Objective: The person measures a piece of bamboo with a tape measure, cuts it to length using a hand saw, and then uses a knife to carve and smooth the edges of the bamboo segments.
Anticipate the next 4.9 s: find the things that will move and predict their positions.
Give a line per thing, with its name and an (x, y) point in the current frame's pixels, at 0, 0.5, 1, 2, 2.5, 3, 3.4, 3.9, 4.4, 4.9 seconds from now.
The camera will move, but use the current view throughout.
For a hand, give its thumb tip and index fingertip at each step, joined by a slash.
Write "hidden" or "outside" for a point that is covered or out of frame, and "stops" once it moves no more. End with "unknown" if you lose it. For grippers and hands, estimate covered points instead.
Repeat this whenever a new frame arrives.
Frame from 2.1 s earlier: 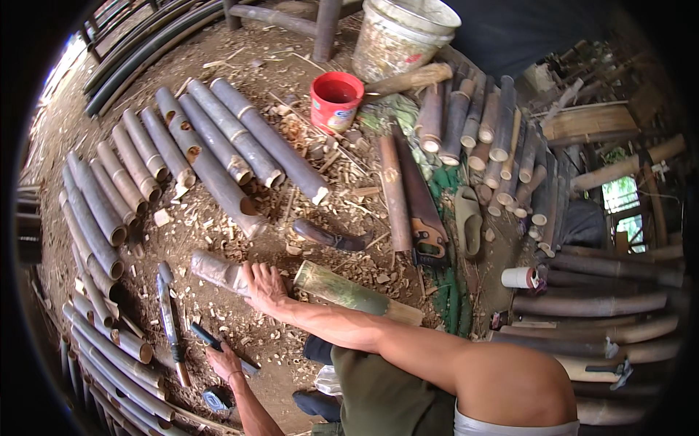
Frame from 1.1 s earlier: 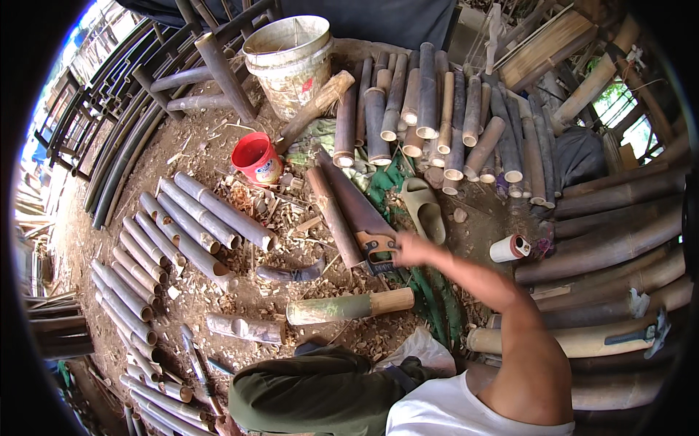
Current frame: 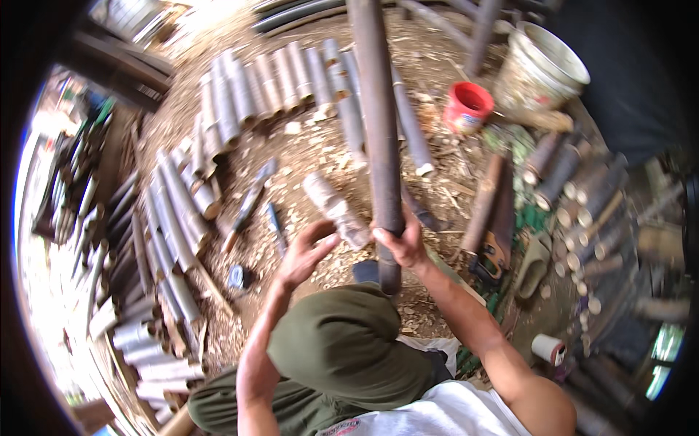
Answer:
brown bamboo tube: (380, 136) (297, 192) (322, 237) (322, 237) (322, 237) (319, 237) (324, 232) (325, 236) (327, 231) (308, 227)
short notched wooden block: (336, 210) (329, 214) (324, 230) (316, 231) stops
black and blue tape measure: (238, 277) (238, 277) (233, 284) (311, 290) (315, 299) (308, 237) (311, 235) (312, 237) (341, 277) (443, 245)
left hand: (335, 239)/(332, 225) (289, 267)/(271, 253) (255, 256)/(231, 256) (310, 290)/(314, 292) (325, 292)/(324, 293) (270, 311)/(274, 314) (263, 297)/(245, 301) (303, 256)/(307, 259) (302, 258)/(303, 262) (279, 265)/(287, 268)
right hand: (374, 231)/(378, 210) (349, 248)/(354, 213) (358, 259)/(355, 228) (312, 270)/(313, 272) (333, 306)/(316, 289) (320, 237)/(311, 221) (322, 239)/(314, 223) (323, 241)/(312, 227) (346, 288)/(339, 269) (472, 265)/(485, 251)

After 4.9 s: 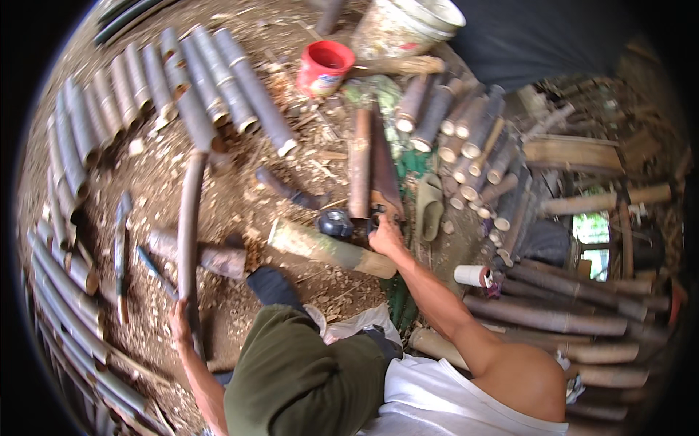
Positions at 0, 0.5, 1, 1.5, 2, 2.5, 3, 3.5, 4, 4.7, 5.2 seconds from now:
brown bamboo tube: (188, 245) (176, 229) (197, 233) (205, 251) (204, 210) (210, 202) stops
hand saw with wooden handle: (383, 180) (407, 162) (275, 296) (220, 299) (286, 163) (257, 236) (276, 264) (278, 265) (291, 264) (216, 246) (261, 255)
left hand: (177, 301)/(185, 300) (172, 298)/(178, 298) (196, 298)/(199, 301) (202, 276)/(203, 282) (210, 252)/(185, 242) (207, 243)/(186, 235) (198, 237)/(185, 246) stops
right hand: (371, 229)/(379, 212) (406, 226)/(428, 197) (369, 316)/(351, 298) (291, 305)/(271, 284) (376, 267)/(370, 223) (333, 296)/(322, 263) (360, 320)/(337, 294) (356, 321)/(330, 294) (374, 332)/(345, 307) (276, 286)/(251, 259) (328, 308)/(300, 280)

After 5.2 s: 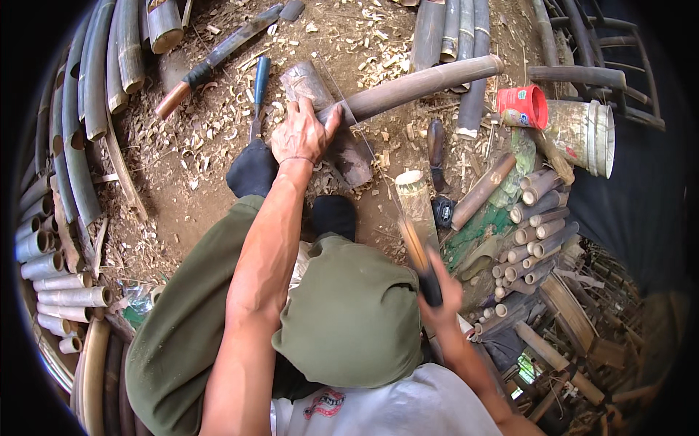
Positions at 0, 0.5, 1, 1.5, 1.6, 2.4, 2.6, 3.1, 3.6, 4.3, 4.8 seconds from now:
brown bamboo tube: (382, 98) (399, 92) (407, 83) (405, 84) (410, 85) (402, 85) (405, 88) (413, 89) (371, 102) (323, 129) (323, 129)
hand saw with wooden handle: (387, 187) (367, 135) (384, 209) (376, 192) (351, 129) (381, 204) (352, 120) (371, 157) (428, 214) (430, 167) (415, 169)
left hand: (339, 109)/(306, 109) (366, 56)/(327, 47) (396, 106)/(386, 91) (398, 104)/(387, 93) (401, 106)/(389, 94) (398, 111)/(384, 97) (395, 109)/(384, 85) (407, 112)/(394, 89) (311, 159)/(306, 119) (291, 153)/(284, 121) (265, 133)/(277, 99)
right hand: (421, 284)/(432, 249) (393, 220)/(406, 184) (432, 318)/(442, 288) (420, 286)/(427, 251) (382, 234)/(396, 195) (420, 297)/(429, 266) (379, 208)/(392, 169) (403, 240)/(411, 207) (444, 293)/(455, 269) (455, 296)/(471, 268) (452, 304)/(465, 276)

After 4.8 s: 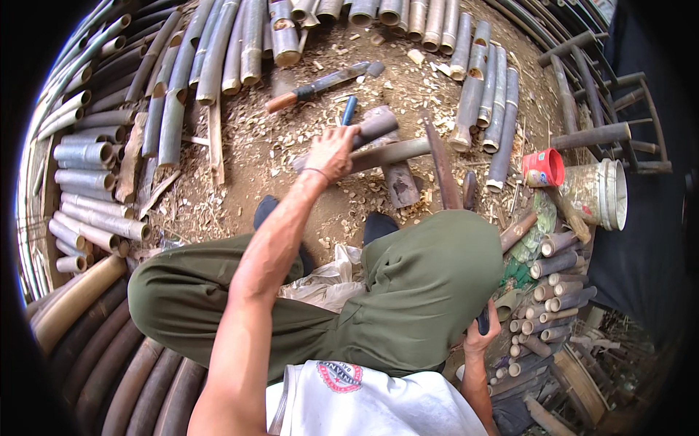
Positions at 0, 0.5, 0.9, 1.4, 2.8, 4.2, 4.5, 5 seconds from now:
brown bamboo tube: (380, 156) (380, 156) (380, 156) (380, 156) (401, 147) stops
short dark gray bamboo segment: (352, 137) (348, 154) (348, 153) (350, 151) (313, 144) stops
hand saw with wooden handle: (449, 196) (450, 182) (457, 180) (417, 190) (428, 212) (425, 196) (415, 162) (418, 169)
left hand: (342, 152)/(356, 129) (360, 150)/(373, 132) (358, 150)/(371, 133) (345, 162)/(360, 134) (401, 152)/(373, 143) stops
right hand: (471, 316)/(484, 292) (488, 311)/(502, 289) (488, 309)/(504, 287) (437, 268)/(451, 243) (449, 305)/(463, 271) (449, 287)/(462, 256) (433, 239)/(447, 208) (439, 252)/(451, 219)

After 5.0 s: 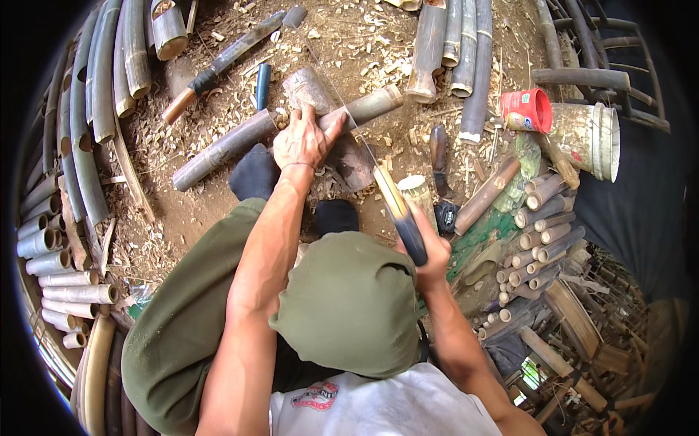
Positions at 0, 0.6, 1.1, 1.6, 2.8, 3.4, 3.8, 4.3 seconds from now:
brown bamboo tube: (344, 118) (353, 115) (337, 125) (342, 124) (343, 121) (321, 125) (304, 124) (294, 130)
hand saw with wooden handle: (366, 147) (353, 142) (377, 216) (357, 173) (349, 158) (355, 163) (355, 168) (349, 156)
left hand: (342, 117)/(309, 111) (355, 63)/(320, 57) (391, 116)/(375, 99) (392, 116)/(377, 96) (392, 119)/(375, 89) (381, 115)/(366, 92) (379, 105)/(368, 82) (409, 116)/(393, 95)
right hand: (406, 250)/(417, 211) (393, 228)/(404, 187) (423, 305)/(434, 274) (410, 270)/(418, 235) (394, 250)/(406, 209) (409, 250)/(420, 213) (409, 244)/(417, 209) (406, 247)/(413, 211)

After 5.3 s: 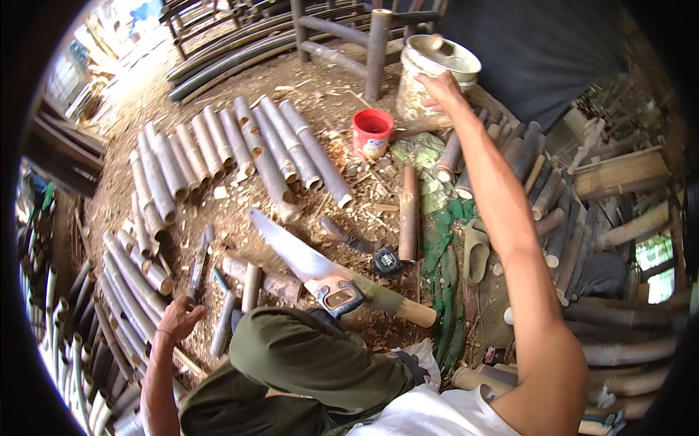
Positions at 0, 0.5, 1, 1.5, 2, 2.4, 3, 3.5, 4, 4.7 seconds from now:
brown bamboo tube: (252, 289) (252, 289) (245, 291) (242, 313) (242, 313) (242, 313) (242, 313) (249, 323) (197, 332) (231, 321)
short dark gray bamboo segment: (223, 324) (223, 324) (223, 324) (223, 324) (223, 324) (223, 324) (223, 324) (223, 324) (186, 322) (174, 330)
short notched wooden block: (263, 279) (263, 279) (263, 279) (263, 283) (260, 295) stops
hand saw with wooden handle: (306, 262) (306, 262) (324, 240) (416, 224) (402, 233) (384, 230) stops
long knife with orange wooden handle: (199, 267) (199, 267) (199, 267) (199, 267) (193, 283) (209, 271) (297, 233) (294, 261) (300, 262) (265, 295)
blue-handled chisel: (221, 281) (221, 281) (221, 281) (221, 281) (221, 281) (221, 281) (199, 266) (189, 255) stops
left hand: (204, 313)/(193, 308) (241, 337)/(228, 332) (260, 320)/(250, 302) (290, 301)/(296, 289) (196, 314)/(187, 304) (218, 308)/(218, 306) (205, 259)/(194, 267) (255, 355)/(246, 334) (222, 346)/(211, 348) (240, 339)/(232, 345)
right hand: (404, 82)/(420, 85) (347, 310)/(356, 293) (383, 284)/(386, 279) (437, 287)/(438, 283) (400, 278)/(402, 262) (234, 288)/(236, 277) (283, 258)/(289, 253) (302, 284)/(308, 275) (301, 283)/(308, 276) (280, 299)/(276, 287)

